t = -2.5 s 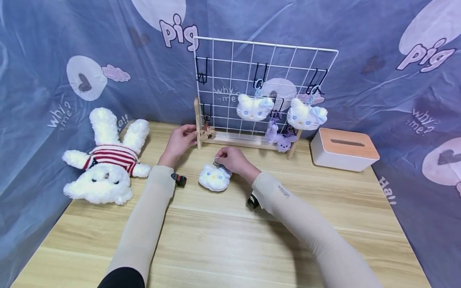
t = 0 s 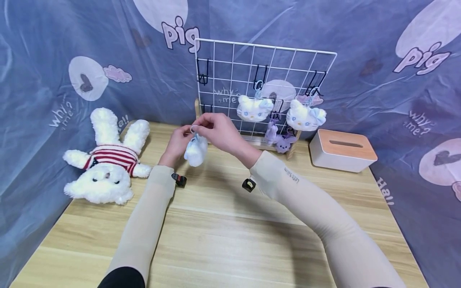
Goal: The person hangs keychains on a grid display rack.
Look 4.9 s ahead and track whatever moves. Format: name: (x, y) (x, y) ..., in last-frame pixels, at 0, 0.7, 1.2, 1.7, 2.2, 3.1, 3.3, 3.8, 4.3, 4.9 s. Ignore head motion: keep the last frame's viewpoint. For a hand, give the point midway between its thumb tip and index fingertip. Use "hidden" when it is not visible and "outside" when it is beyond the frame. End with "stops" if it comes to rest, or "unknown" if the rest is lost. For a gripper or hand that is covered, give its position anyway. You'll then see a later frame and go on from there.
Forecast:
white plush cat keychain: (195, 151) (192, 137) (193, 127) (195, 117) (202, 106) (204, 106) stops
right hand: (196, 128) (192, 111) (192, 98) (195, 86) (203, 78) (207, 77) (207, 76) (208, 75) (208, 78) (219, 86)

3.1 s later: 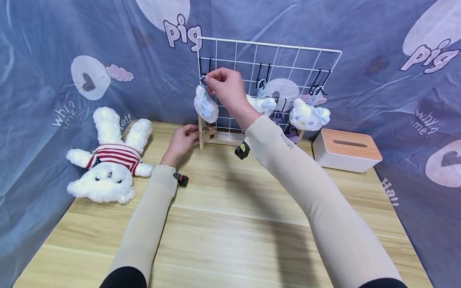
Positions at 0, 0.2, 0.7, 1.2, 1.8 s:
right hand: (209, 76) (209, 75) (210, 74) (210, 77) (221, 85)

